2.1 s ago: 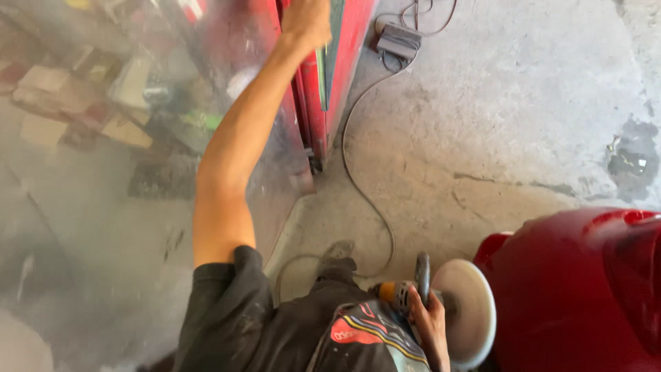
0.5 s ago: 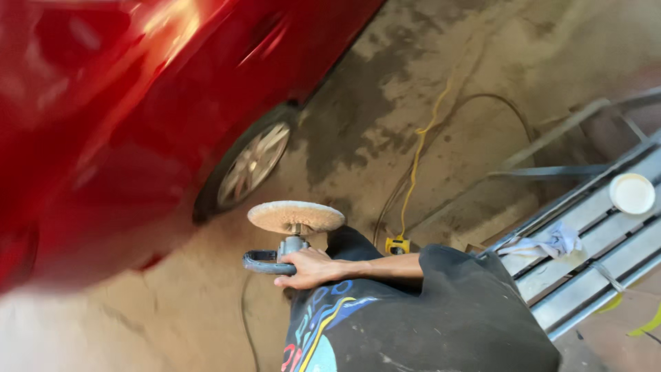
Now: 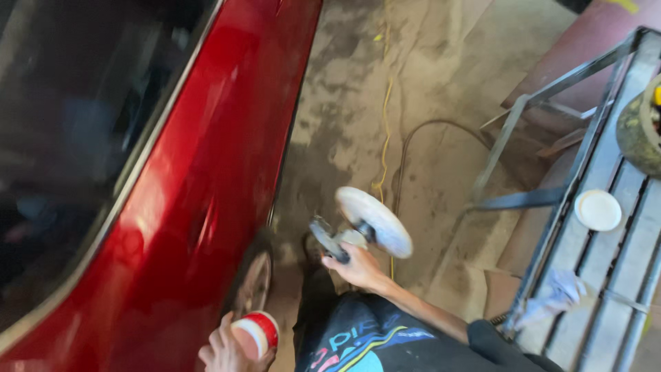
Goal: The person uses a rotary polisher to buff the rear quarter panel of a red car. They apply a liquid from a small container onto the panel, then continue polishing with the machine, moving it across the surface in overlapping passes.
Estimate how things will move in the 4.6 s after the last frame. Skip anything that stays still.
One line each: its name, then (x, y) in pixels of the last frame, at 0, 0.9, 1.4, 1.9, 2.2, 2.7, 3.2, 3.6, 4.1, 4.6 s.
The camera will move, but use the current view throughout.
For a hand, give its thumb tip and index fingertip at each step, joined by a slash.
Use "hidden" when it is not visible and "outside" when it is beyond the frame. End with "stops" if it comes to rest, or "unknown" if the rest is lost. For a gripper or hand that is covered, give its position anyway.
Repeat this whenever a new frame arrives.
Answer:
orange rotary polisher with wool pad: (353, 238) (427, 51) outside outside outside outside outside outside outside outside
red and white tub of polishing compound: (255, 334) outside outside outside outside outside outside stops
left hand: (269, 351)/(226, 312) (372, 5)/outside outside outside outside outside outside outside outside outside
right hand: (325, 257)/(335, 250) (421, 41)/(419, 51) outside outside outside outside outside outside outside outside

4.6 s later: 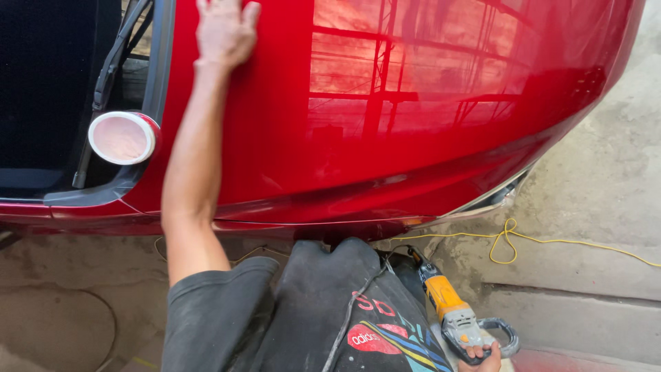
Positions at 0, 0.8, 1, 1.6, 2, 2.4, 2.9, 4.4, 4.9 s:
orange rotary polisher with wool pad: (458, 318) (456, 325) (457, 323) (461, 321) (488, 324) (512, 318) (546, 342) (391, 93) (315, 51)
left hand: (262, 0)/outside outside (345, 41)/outside outside (354, 171)/(348, 158) (384, 334)/(379, 329) (372, 318)/(355, 297) (409, 193)/(366, 152) (350, 140)/(303, 108)
right hand: (503, 331)/(490, 335) (503, 335)/(489, 338) (505, 334)/(490, 335) (510, 330)/(493, 336) (531, 323)/(520, 332) (522, 306)/(523, 315) (566, 349)/(556, 340) (374, 18)/(383, 22) outside

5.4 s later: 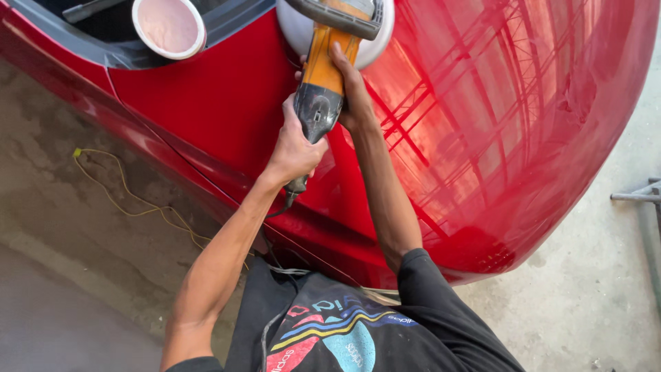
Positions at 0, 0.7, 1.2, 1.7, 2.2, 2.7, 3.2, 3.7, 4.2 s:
orange rotary polisher with wool pad: (330, 54) (387, 76) (352, 49) (382, 65) (350, 61) (372, 74) (351, 94) (363, 123) (316, 115)
left hand: (324, 138)/(301, 91) (365, 144)/(350, 103) (341, 111)/(324, 72) (358, 131)/(343, 91) (333, 130)/(318, 87) (348, 139)/(335, 98) (332, 158)/(318, 115) (340, 181)/(328, 138) (313, 161)/(297, 120)
right hand: (339, 52)/(315, 55) (398, 60)/(377, 60) (369, 23)/(344, 29) (392, 45)/(371, 47) (361, 41)/(341, 44) (381, 54)/(360, 53) (359, 75)/(339, 74) (375, 101)/(350, 99) (338, 83)/(311, 91)

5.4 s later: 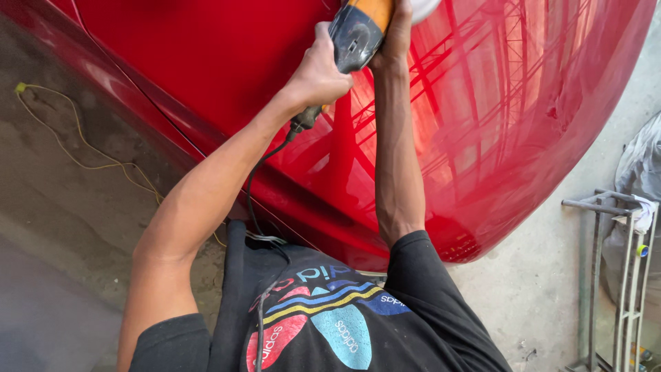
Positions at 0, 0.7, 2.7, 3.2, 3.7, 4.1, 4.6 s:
orange rotary polisher with wool pad: (370, 14) (390, 46) (366, 30) (375, 63) (323, 37) (376, 106) (337, 21)
left hand: (350, 72)/(339, 25) (355, 111)/(345, 72) (341, 93)/(333, 48) (345, 119)/(340, 71) (308, 99)/(302, 47) (336, 158)/(334, 112) (322, 87)/(315, 36)
right hand: outside (400, 33)/(374, 30) outside (396, 29)/(367, 25) unknown

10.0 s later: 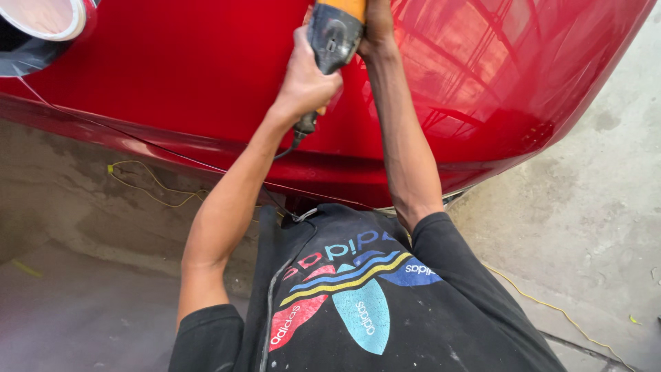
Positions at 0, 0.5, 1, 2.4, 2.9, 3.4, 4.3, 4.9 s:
orange rotary polisher with wool pad: (341, 14) (303, 6) (300, 11) (363, 38) outside (306, 42) (298, 69) (284, 92)
left hand: (335, 71)/(315, 21) (307, 76)/(286, 26) (311, 84)/(284, 34) (351, 116)/(334, 71) (295, 82)/(275, 52) (310, 125)/(294, 92) (307, 154)/(291, 126) (296, 174)/(282, 152)

